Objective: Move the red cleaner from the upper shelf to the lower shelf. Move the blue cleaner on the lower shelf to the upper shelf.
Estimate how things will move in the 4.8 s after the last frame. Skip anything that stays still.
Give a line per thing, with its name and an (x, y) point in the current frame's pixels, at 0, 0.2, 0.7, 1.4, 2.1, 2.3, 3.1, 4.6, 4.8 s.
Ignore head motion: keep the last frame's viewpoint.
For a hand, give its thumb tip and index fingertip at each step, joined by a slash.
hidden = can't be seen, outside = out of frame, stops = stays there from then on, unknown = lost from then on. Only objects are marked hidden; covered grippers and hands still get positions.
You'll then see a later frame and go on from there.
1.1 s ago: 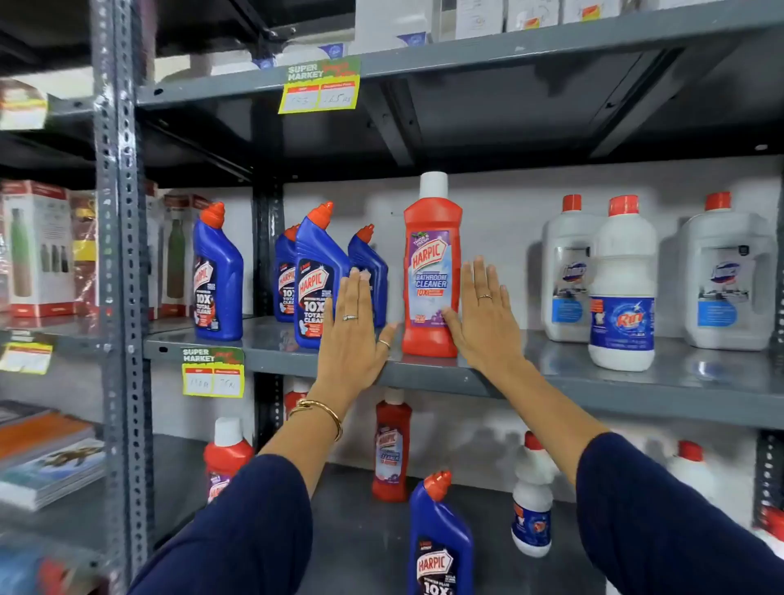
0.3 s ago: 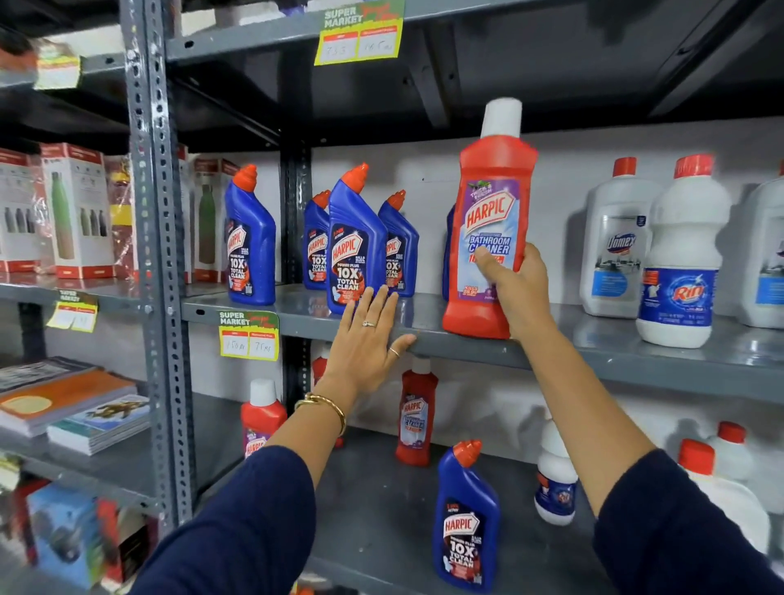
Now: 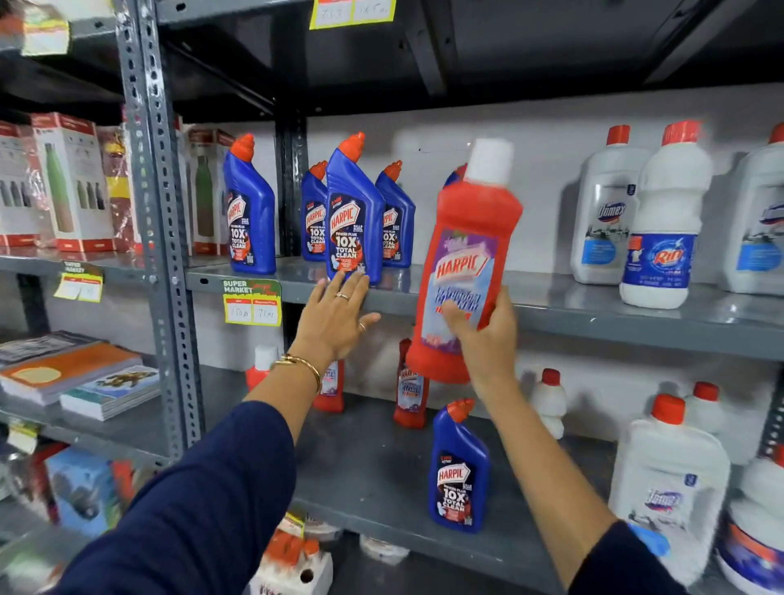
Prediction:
red Harpic bathroom cleaner bottle: (463, 270) (425, 363) (380, 435) (377, 432) (381, 414) stops
blue Harpic toilet cleaner bottle: (458, 470) (458, 470) (458, 470) (458, 470) (457, 468) (459, 468) (489, 394) (469, 219) (470, 219)
left hand: (377, 310)/(363, 272) (364, 304)/(357, 271) (358, 301)/(356, 270) (365, 302)/(356, 269) (461, 307)/(446, 277) (462, 309)/(448, 279) (458, 312)/(448, 272) (458, 305)/(436, 277) (493, 302)/(467, 275)
right hand: (443, 302)/(468, 281) (409, 395)/(433, 371) (369, 462)/(392, 433) (367, 460)/(395, 434) (460, 460)/(473, 438) (455, 468)/(480, 437) (471, 404)/(508, 359) (471, 218)/(504, 194) (531, 202)/(541, 199)

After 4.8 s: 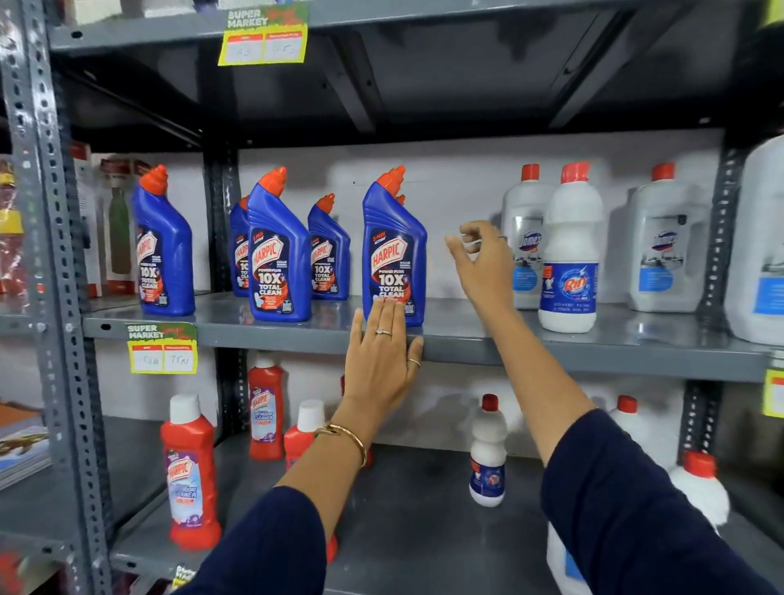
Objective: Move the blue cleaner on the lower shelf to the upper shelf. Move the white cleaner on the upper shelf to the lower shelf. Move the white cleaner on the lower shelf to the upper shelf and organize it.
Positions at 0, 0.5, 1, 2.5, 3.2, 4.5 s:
white Rin bottle with red cap: (571, 250) (573, 247) (574, 249) (509, 505) (512, 517) (512, 517)
white Domex bottle with red cap: (564, 558) (564, 558) (564, 558) (564, 558) (600, 513) (679, 467)
left hand: (420, 335)/(396, 308) (500, 325)/(472, 290) (499, 326)/(475, 297) (498, 324)/(472, 293) (503, 329)/(482, 299) (544, 336)/(525, 295)
right hand: (451, 235)/(461, 232) (548, 268)/(593, 238) (542, 290)/(604, 248) (481, 544)/(521, 510) (565, 533)/(588, 521) (576, 461)/(678, 449)

